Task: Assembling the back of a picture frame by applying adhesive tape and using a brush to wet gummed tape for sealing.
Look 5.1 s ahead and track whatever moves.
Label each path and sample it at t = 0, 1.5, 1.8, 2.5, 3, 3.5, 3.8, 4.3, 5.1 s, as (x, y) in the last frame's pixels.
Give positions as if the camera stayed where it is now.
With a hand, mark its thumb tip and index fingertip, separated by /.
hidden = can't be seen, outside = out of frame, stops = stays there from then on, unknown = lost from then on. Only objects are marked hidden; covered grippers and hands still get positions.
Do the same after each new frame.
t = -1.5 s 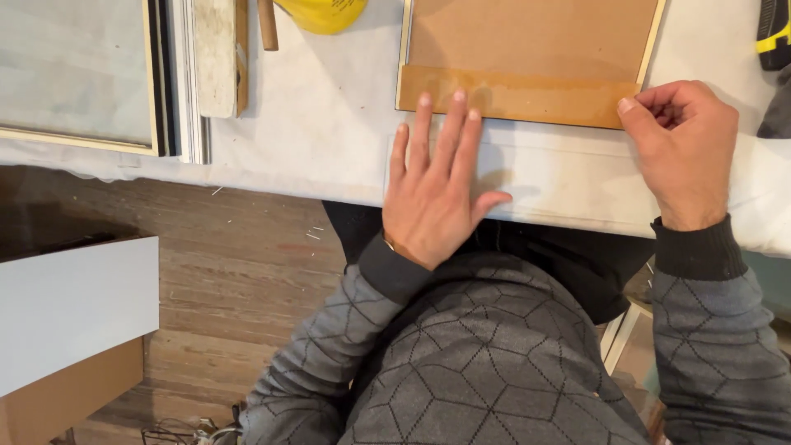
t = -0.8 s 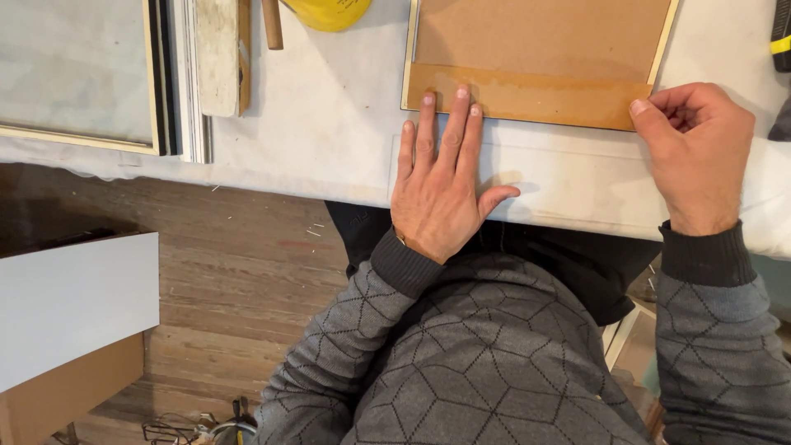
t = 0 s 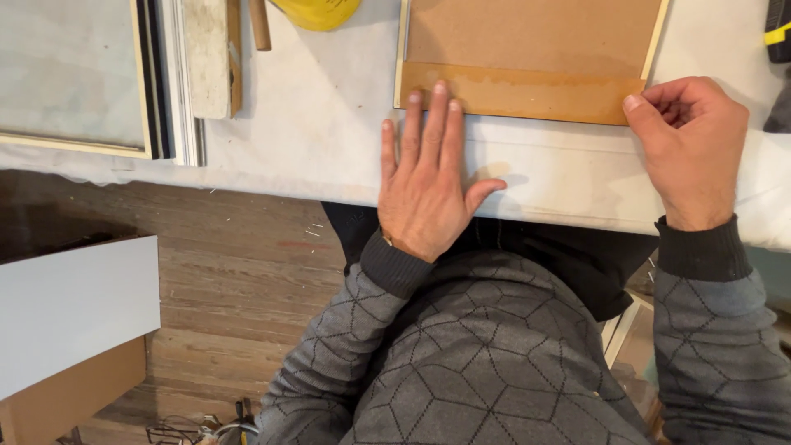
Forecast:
wooden picture frame with brown backing: (529, 52) (586, 52) (584, 56) (583, 41) (583, 41) (583, 41) (583, 41) (583, 41) (596, 16)
gray cloth: (780, 105) (780, 105) (780, 105) (780, 105) (780, 105) (771, 125) (783, 172) (630, 202) (676, 122)
left hand: (505, 181)/(448, 103) (585, 228)/(578, 139) (586, 226)/(577, 137) (526, 210)/(496, 126) (339, 122)/(320, 119) (319, 109)/(325, 109) (524, 185)/(520, 155) (626, 225)/(620, 178) (450, 121)/(422, 100)
right hand: (635, 104)/(643, 109) (625, 116)/(647, 115) (618, 123)/(646, 118) (640, 126)/(662, 118) outside outside outside (627, 238)/(687, 187) (749, 94)/(745, 62)

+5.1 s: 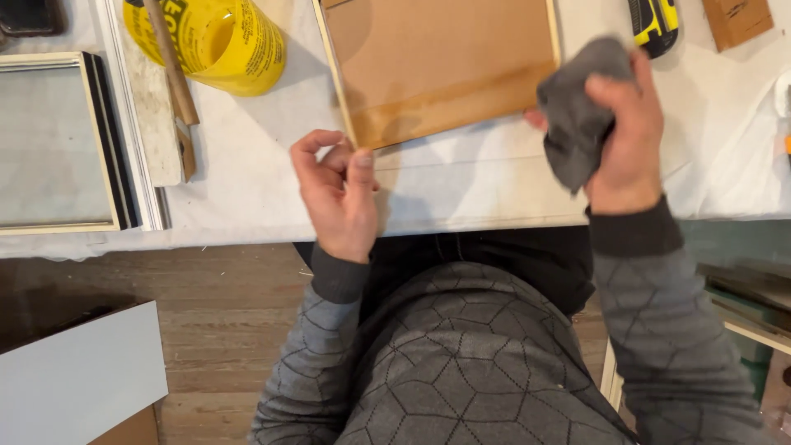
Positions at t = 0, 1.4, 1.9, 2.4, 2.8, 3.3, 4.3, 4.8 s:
wooden picture frame with brown backing: (442, 49) (443, 38) (440, 29) (439, 42) (436, 54) (438, 52) (452, 29) (457, 36)
gray cloth: (578, 111) hidden (402, 99) (405, 142) (457, 105) (458, 85) (411, 129) outside
left hand: (367, 151)/(341, 138) (394, 106)/(366, 75) (392, 101)/(364, 62) (390, 104)/(359, 64) (394, 107)/(359, 89) (395, 106)/(358, 90) (395, 105)/(361, 89) (402, 111)/(361, 86)
right hand: (598, 82)/(593, 56) (565, 14)/(564, 16) (436, 138)/(422, 113) (453, 149)/(436, 128) (488, 114)/(481, 92) (493, 111)/(487, 88) (445, 184)/(424, 162) (615, 19)/outside

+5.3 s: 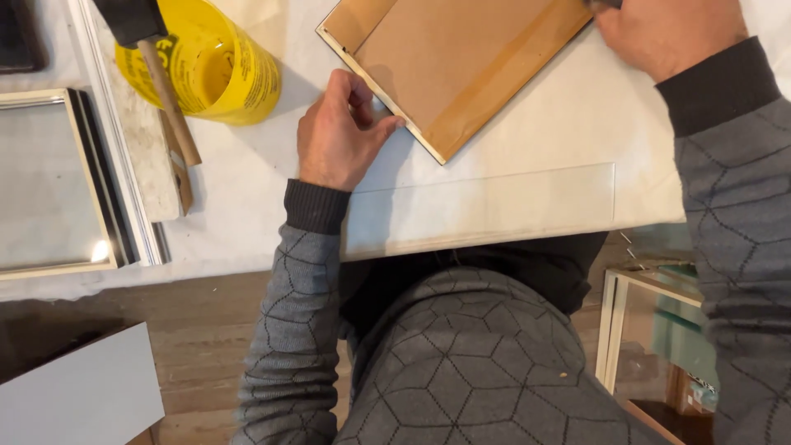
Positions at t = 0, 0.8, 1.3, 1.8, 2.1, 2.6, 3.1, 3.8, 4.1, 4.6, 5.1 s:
wooden picture frame with brown backing: (457, 52) (480, 50) (424, 53) (482, 32) (487, 33) hidden hidden (439, 68) (420, 104) stops
gray cloth: (606, 4) (783, 112) stops
yellow and black utility knife: (649, 21) (649, 21) (649, 21) (664, 13) (675, 7) (693, 49) stops
brown gummed tape strip: (356, 20) (356, 20) (356, 20) (356, 20) (356, 20) (356, 20) (356, 20) (450, 132) (431, 134) (443, 199) (448, 225)
left hand: (401, 123)/(360, 103) (364, 9)/(336, 23) (381, 71)/(340, 81) (471, 123)/(436, 98) outside unknown
right hand: (610, 1)/(623, 9) (623, 73)/(644, 64) outside/(511, 27) outside (668, 64)/(677, 26) (601, 63)/(610, 56) (565, 15)/outside (508, 114)/(522, 49) (509, 140)/(507, 100) (516, 216)/(511, 184) (510, 231)/(507, 208)

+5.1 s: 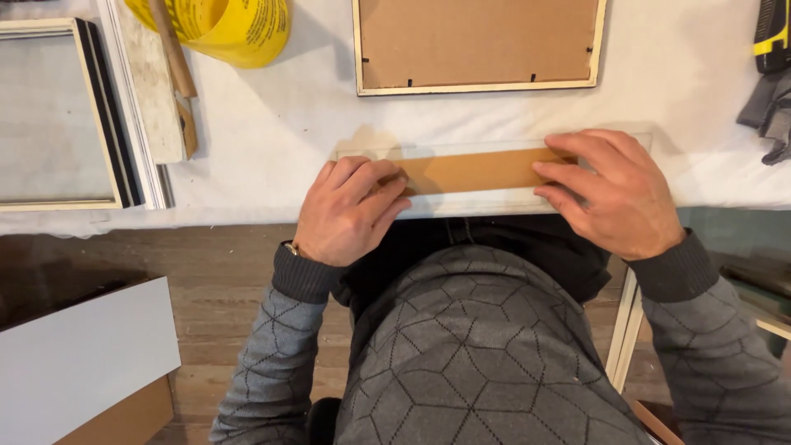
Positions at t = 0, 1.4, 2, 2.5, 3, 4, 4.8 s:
foam brush with wooden handle: (173, 42) (173, 42) (140, 53) hidden hidden (633, 184) (641, 189)
left hand: (404, 205)/(401, 181) (350, 198)/(356, 161) (345, 195)/(340, 158) (343, 194)/(335, 160) (348, 198)/(339, 186) (362, 215)/(356, 202) (364, 214)/(377, 187)
right hand: (543, 192)/(543, 165) (517, 68)/(504, 57) (173, 43)/(153, 33) unknown

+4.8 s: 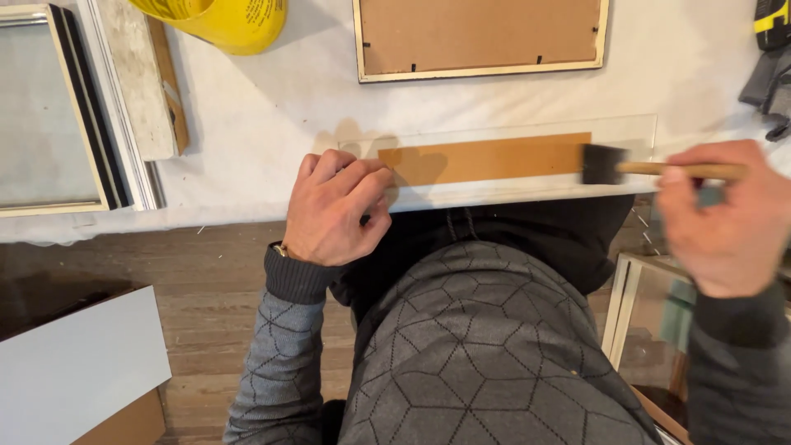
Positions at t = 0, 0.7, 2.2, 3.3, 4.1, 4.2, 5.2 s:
foam brush with wooden handle: (649, 168) (567, 146) (716, 111) (371, 171) (368, 172) (358, 177) (689, 151)
left hand: (373, 204)/(386, 176) (376, 204)/(389, 175) (380, 185)/(382, 174) (251, 147)/(244, 149) (251, 146)/(246, 148) (251, 145)/(246, 148) (261, 146)/(255, 146)
right hand: (671, 170)/(682, 169) (593, 130)/(602, 143) outside (378, 200)/(385, 177) (383, 196)/(385, 171) (372, 202)/(375, 175) (726, 153)/(733, 160)

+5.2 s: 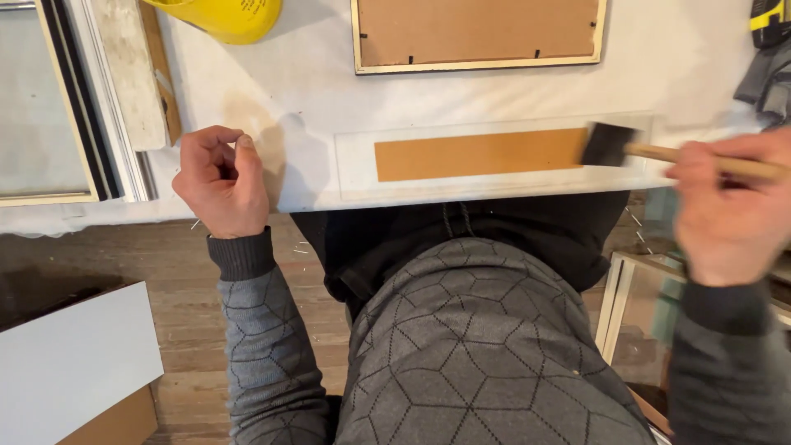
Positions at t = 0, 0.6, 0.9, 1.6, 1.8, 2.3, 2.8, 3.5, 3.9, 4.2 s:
foam brush with wooden handle: (661, 153) (675, 141) (587, 139) (389, 149) (389, 156) (272, 52) (223, 29) (172, 5) stops
left hand: (241, 138)/(235, 138) (241, 136)/(236, 138) (238, 135)/(234, 137) (236, 136)/(229, 138) (235, 134)/(230, 139) (230, 138)/(224, 133) (223, 137)/(216, 125) (241, 125)/(241, 118) stops
right hand: (696, 156)/(702, 163) (719, 130)/(729, 133) (595, 129)/(595, 115) (377, 186)/(378, 159) (402, 180)/(409, 153) (279, 32)/(220, 20) (169, 29)/(122, 12) (677, 131)/(639, 137) (669, 139)/(629, 147) (632, 155)/(614, 143)

